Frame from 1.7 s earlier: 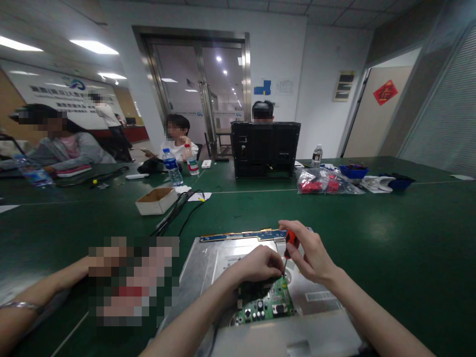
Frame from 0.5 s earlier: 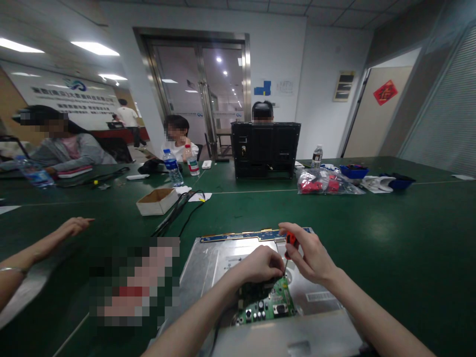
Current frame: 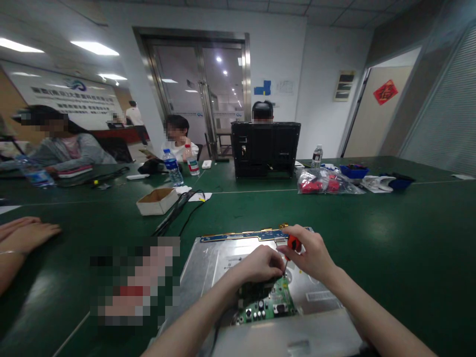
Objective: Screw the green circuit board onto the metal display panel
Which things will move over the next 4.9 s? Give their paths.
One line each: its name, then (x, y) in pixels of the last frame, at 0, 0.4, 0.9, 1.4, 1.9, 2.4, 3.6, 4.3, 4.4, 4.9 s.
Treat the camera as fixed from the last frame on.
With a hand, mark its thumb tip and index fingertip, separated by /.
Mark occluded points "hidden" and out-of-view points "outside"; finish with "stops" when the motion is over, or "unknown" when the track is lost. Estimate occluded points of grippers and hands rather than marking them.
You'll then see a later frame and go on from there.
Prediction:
right hand: (282, 243)/(280, 237) (288, 240)/(277, 228) (292, 238)/(279, 226) (290, 240)/(279, 230) (282, 247)/(278, 239) (283, 241)/(278, 234) (289, 240)/(277, 226) (289, 240)/(279, 227) (285, 240)/(280, 230) (290, 238)/(278, 228)

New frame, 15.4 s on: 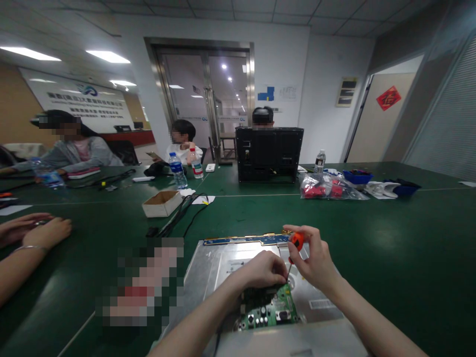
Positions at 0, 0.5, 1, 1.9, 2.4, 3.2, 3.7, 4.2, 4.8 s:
right hand: (289, 242)/(291, 231) (287, 241)/(290, 232) (293, 241)/(284, 231) (289, 241)/(286, 233) (291, 242)/(287, 230) (286, 242)/(283, 231) (289, 243)/(292, 234) (289, 242)/(282, 228) (287, 242)/(281, 228)

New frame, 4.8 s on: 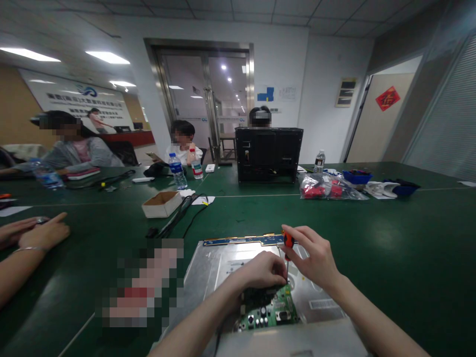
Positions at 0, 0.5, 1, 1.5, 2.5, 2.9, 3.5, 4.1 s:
right hand: (287, 243)/(280, 229) (291, 246)/(283, 230) (288, 244)/(289, 232) (290, 243)/(289, 231) (289, 246)/(290, 231) (288, 244)/(285, 229) (289, 242)/(291, 226) (289, 242)/(290, 231)

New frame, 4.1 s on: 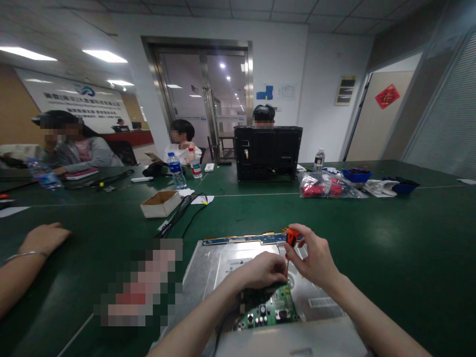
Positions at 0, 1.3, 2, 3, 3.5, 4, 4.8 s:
left hand: (285, 283)/(285, 285) (285, 284)/(286, 283) (285, 284)/(287, 285) (285, 284)/(287, 283) (284, 285)/(287, 283) (271, 261)/(274, 258) (235, 269)/(236, 273)
right hand: (288, 241)/(288, 230) (286, 245)/(285, 231) (287, 242)/(281, 221) (290, 247)/(282, 227) (291, 243)/(285, 227) (293, 241)/(293, 226) (290, 242)/(289, 228)

